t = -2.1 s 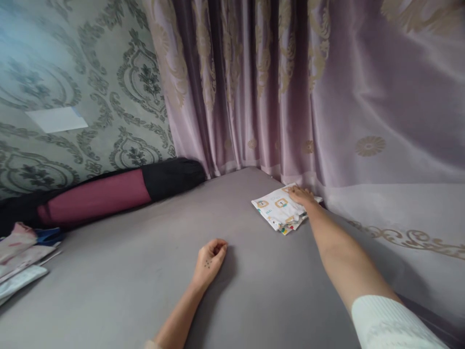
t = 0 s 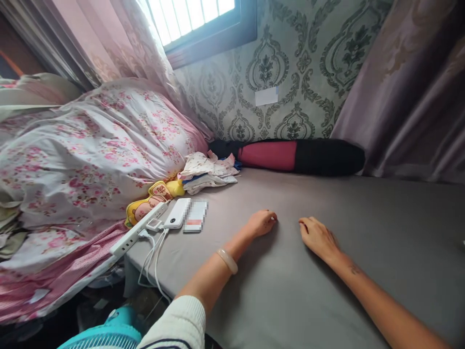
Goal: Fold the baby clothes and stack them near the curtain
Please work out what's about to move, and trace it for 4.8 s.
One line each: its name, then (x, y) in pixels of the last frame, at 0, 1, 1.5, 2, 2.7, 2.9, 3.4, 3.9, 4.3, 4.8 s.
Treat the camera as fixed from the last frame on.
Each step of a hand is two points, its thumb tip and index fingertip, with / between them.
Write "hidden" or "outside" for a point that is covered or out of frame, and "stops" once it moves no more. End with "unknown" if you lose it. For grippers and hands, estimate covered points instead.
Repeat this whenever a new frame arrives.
cream patterned long-sleeve baby shirt: (198, 165) (198, 165) (202, 163) (207, 160) (257, 169) (274, 172) (303, 186) (321, 200) (323, 215) (328, 220)
right hand: (304, 224)/(300, 225) (302, 227)/(297, 225) (302, 226)/(297, 225) (303, 226)/(298, 225) (302, 226)/(297, 226) (302, 224)/(299, 230) (338, 204)/(327, 197) (353, 199)/(340, 193) (350, 198)/(348, 196) (362, 197)/(350, 192)

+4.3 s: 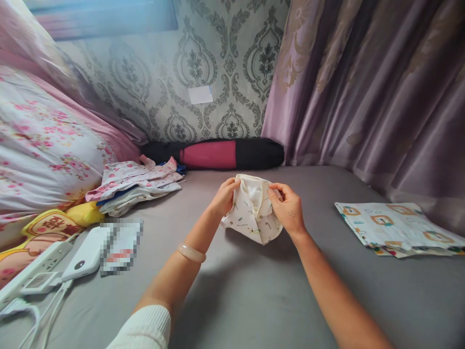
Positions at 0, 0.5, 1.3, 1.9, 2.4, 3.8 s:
cream patterned long-sleeve baby shirt: (254, 208) (257, 213) (263, 212) (251, 203) (251, 208) (242, 215)
left hand: (244, 179)/(242, 182) (241, 190)/(235, 187) (251, 215)/(248, 209) (225, 200)/(224, 196) (234, 195)/(229, 191) (216, 194)/(213, 192)
right hand: (270, 190)/(270, 188) (277, 188)/(270, 184) (286, 187)/(277, 180) (292, 189)/(285, 179) (284, 187)/(280, 187) (283, 199)/(278, 190)

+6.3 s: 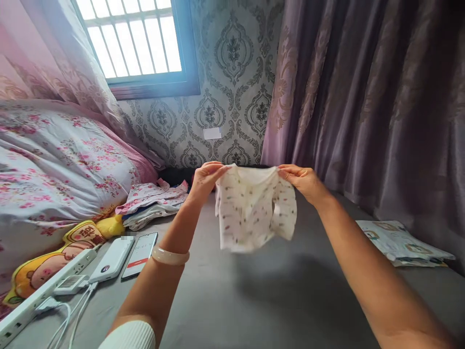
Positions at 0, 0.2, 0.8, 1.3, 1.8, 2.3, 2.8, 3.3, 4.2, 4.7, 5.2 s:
cream patterned long-sleeve baby shirt: (249, 207) (255, 188) (255, 194) (258, 218) (254, 199) (255, 207) (252, 206) (249, 244) (250, 261) (248, 248) (245, 239)
left hand: (233, 176)/(231, 176) (228, 169)/(227, 170) (232, 175)/(236, 178) (238, 181)/(234, 183) (234, 174)/(231, 175) (230, 174)/(230, 176) (222, 176)/(225, 176) (202, 197)/(205, 190) (227, 217)/(228, 218) (226, 213)/(227, 212) (227, 207)/(227, 207)
right hand: (275, 176)/(273, 178) (280, 170)/(277, 173) (280, 185)/(274, 190) (277, 185)/(273, 186) (277, 175)/(275, 176) (274, 171)/(274, 176) (277, 171)/(273, 173) (289, 193)/(284, 193) (266, 217)/(267, 221) (262, 212)/(264, 216) (260, 207)/(261, 210)

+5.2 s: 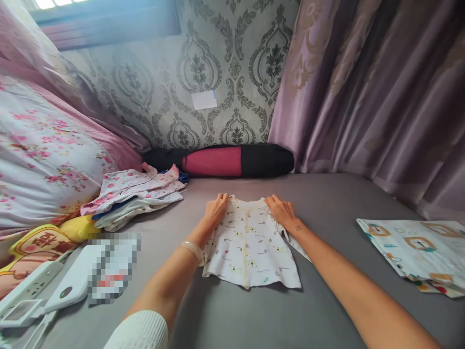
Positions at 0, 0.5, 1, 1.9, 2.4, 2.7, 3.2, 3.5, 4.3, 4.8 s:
left hand: (225, 202)/(226, 201) (230, 200)/(227, 204) (231, 201)/(230, 202) (209, 276)/(210, 249) (202, 270)/(211, 256) (202, 256)/(205, 253) (213, 263)/(208, 261) (222, 253)/(215, 254) (203, 233)/(199, 239) (181, 213)/(189, 211)
right hand: (267, 202)/(268, 204) (265, 201)/(266, 205) (262, 201)/(264, 203) (320, 248)/(317, 244) (328, 217)/(325, 215) (328, 220)/(324, 215) (327, 221)/(324, 216) (328, 222)/(329, 214) (286, 256)/(292, 261) (285, 255)/(293, 261)

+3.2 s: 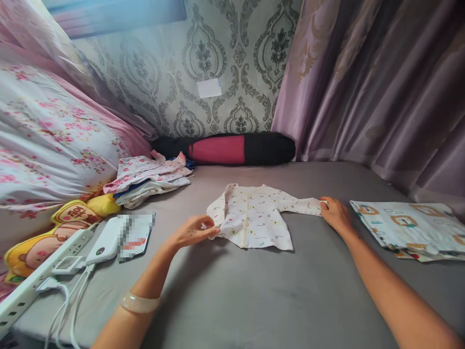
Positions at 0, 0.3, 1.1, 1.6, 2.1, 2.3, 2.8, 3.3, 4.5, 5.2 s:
left hand: (220, 231)/(215, 231) (227, 226)/(222, 227) (211, 208)/(207, 214) (191, 193)/(198, 192) (193, 196)/(194, 193) (208, 214)/(206, 218) (218, 229)/(214, 233) (214, 224)/(211, 227) (238, 239)/(240, 242) (243, 229)/(243, 237)
right hand: (323, 203)/(321, 200) (323, 204)/(325, 197) (283, 230)/(288, 234) (282, 229)/(289, 234) (283, 230)/(288, 234) (282, 228)/(286, 232) (281, 236)/(276, 222) (285, 235)/(278, 228) (258, 227)/(260, 235) (255, 236)/(252, 240)

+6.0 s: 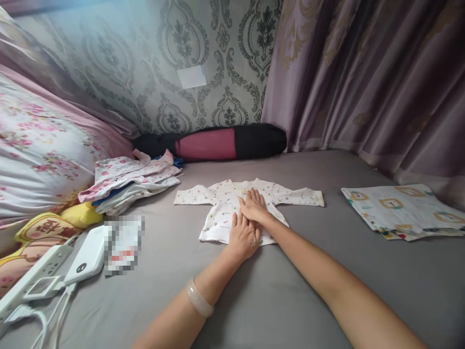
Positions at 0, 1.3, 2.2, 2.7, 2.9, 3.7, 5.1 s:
cream patterned long-sleeve baby shirt: (243, 210) (243, 210) (243, 210) (243, 210) (243, 210) (249, 212) (256, 211)
left hand: (260, 227)/(257, 211) (248, 218)/(239, 205) (249, 220)/(254, 219) (250, 222)/(255, 219) (251, 222)/(255, 219) (267, 187)/(271, 185) (277, 202)/(275, 187)
right hand: (240, 198)/(249, 191) (220, 191)/(223, 183) (277, 179)/(273, 180) (321, 187)/(315, 184) (326, 192)/(320, 188) (320, 198)/(317, 195) (316, 174)/(316, 173)

